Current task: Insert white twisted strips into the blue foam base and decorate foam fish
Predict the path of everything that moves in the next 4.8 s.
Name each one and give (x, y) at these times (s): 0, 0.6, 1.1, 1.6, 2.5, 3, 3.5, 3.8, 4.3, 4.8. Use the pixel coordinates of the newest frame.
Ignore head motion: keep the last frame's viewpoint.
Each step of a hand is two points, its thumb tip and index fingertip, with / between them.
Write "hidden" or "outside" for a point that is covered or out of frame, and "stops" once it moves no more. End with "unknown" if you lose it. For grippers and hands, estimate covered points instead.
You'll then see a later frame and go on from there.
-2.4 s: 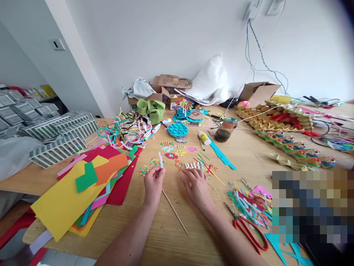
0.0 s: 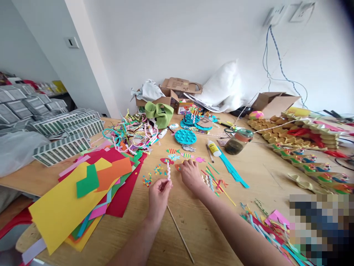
pale pink twisted strip: (169, 171) (183, 176) (192, 184) stops
long wooden stick: (180, 233) (180, 233) (180, 233) (171, 217) (202, 146) stops
round blue foam base with raised loops: (185, 137) (185, 137) (185, 137) (185, 137) (185, 137) (185, 137) (187, 135) (187, 134) (187, 163) (181, 223)
left hand: (171, 181)/(172, 182) (183, 190)/(182, 187) (151, 171)/(148, 169) (155, 174)/(152, 171) (162, 177)/(159, 173) (164, 177)/(160, 174) (165, 178)/(161, 174) (165, 178)/(162, 174) (152, 172)/(149, 168) (148, 170)/(145, 166)
right hand: (183, 170)/(181, 170) (183, 183)/(183, 189) (182, 194)/(187, 195) (183, 235)/(178, 236) (201, 149)/(203, 149) unknown

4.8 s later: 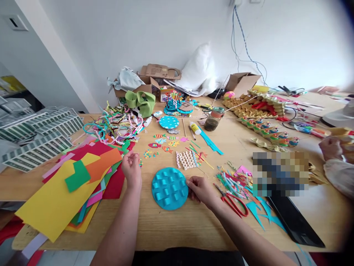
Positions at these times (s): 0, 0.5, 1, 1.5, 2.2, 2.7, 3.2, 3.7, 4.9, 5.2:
light blue twisted strip: (195, 159) (195, 159) (194, 158) (197, 154) (205, 159) (189, 179) stops
left hand: (137, 154)/(133, 151) (140, 154)/(138, 151) (145, 155)/(143, 152) (147, 155)/(145, 153) (180, 170)/(180, 168) (193, 179)/(190, 182) (184, 182)/(182, 187) (173, 181)/(172, 186) (166, 164)/(166, 160) (167, 160)/(168, 167)
right hand: (183, 181)/(188, 188) (184, 183)/(189, 190) (197, 162)/(201, 167) (200, 159)/(200, 163) (211, 166)/(210, 170) (195, 182)/(194, 185) (201, 168)/(199, 171) (205, 167)/(204, 170) (182, 151)/(178, 154) (170, 157)/(167, 159)

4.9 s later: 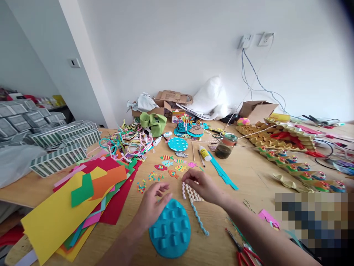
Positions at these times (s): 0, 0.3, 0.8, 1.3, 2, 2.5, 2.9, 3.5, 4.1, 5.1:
light blue twisted strip: (199, 219) (199, 219) (199, 219) (199, 219) (199, 219) (199, 219) (199, 219) (199, 219) (200, 217) (180, 235)
left hand: (170, 193)/(170, 188) (171, 189)/(171, 196) (165, 185)/(164, 180) (165, 189)/(166, 183) (167, 191)/(168, 185) (167, 192)/(168, 186) (166, 191)/(167, 184) (165, 189)/(165, 181) (165, 188)/(164, 180) (183, 225)/(181, 223)
right hand: (188, 181)/(184, 183) (174, 185)/(171, 187) (182, 146)/(180, 147) (180, 145)/(179, 147) (180, 145)/(179, 147) (180, 146)/(179, 148) (179, 145)/(181, 145) (199, 183)/(201, 185) (199, 221)/(204, 227) (181, 251)/(182, 243)

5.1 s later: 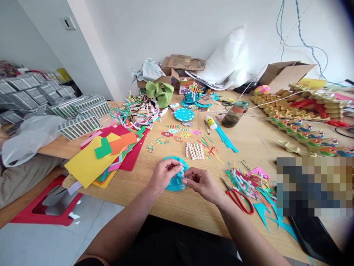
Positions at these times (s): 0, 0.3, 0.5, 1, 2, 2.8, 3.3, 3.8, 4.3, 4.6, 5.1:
light blue twisted strip: (181, 176) (180, 179) (178, 180) (177, 184) (184, 172) (193, 176) (191, 176) (187, 179) (183, 175) (186, 176) (187, 176)
left hand: (185, 167)/(183, 167) (184, 167)/(184, 169) (183, 168)/(183, 172) (184, 173)/(183, 177) (175, 173)/(174, 162) (177, 200)/(183, 194) (179, 195)/(182, 192) (184, 188)/(186, 183) (183, 179)/(183, 178) (187, 180)/(187, 181) (187, 181)/(187, 182)
right hand: (181, 182)/(183, 180) (186, 169)/(185, 172) (184, 167)/(183, 169) (180, 170)/(184, 172) (180, 186)/(185, 190) (188, 186)/(190, 188) (187, 187)/(189, 191) (187, 190)/(187, 194) (190, 186)/(187, 186) (185, 190)/(185, 190) (186, 189)/(187, 192)

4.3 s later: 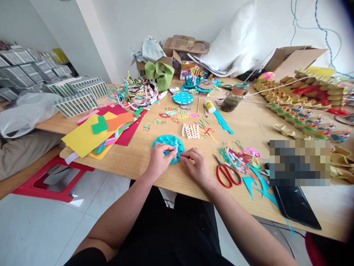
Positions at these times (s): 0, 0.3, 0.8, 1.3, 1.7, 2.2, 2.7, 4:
left hand: (176, 151)/(176, 151) (180, 152)/(180, 153) (180, 153)/(180, 154) (180, 154)/(180, 156) (180, 155)/(179, 153) (169, 170)/(178, 168) (170, 170)/(176, 169) (169, 170)/(176, 171)
right hand: (182, 157)/(179, 157) (177, 161)/(177, 162) (178, 161)/(179, 163) (178, 161)/(180, 166) (180, 161)/(183, 167) (180, 158)/(180, 160) (179, 159)/(179, 162) (178, 159)/(179, 164)

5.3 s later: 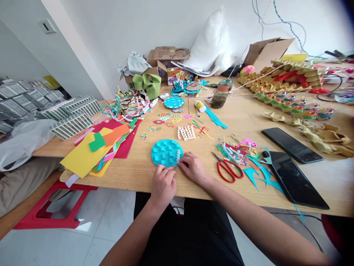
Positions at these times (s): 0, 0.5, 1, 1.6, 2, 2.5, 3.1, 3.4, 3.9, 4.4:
left hand: (170, 175)/(178, 174) (174, 165)/(177, 167) (175, 161)/(176, 164) stops

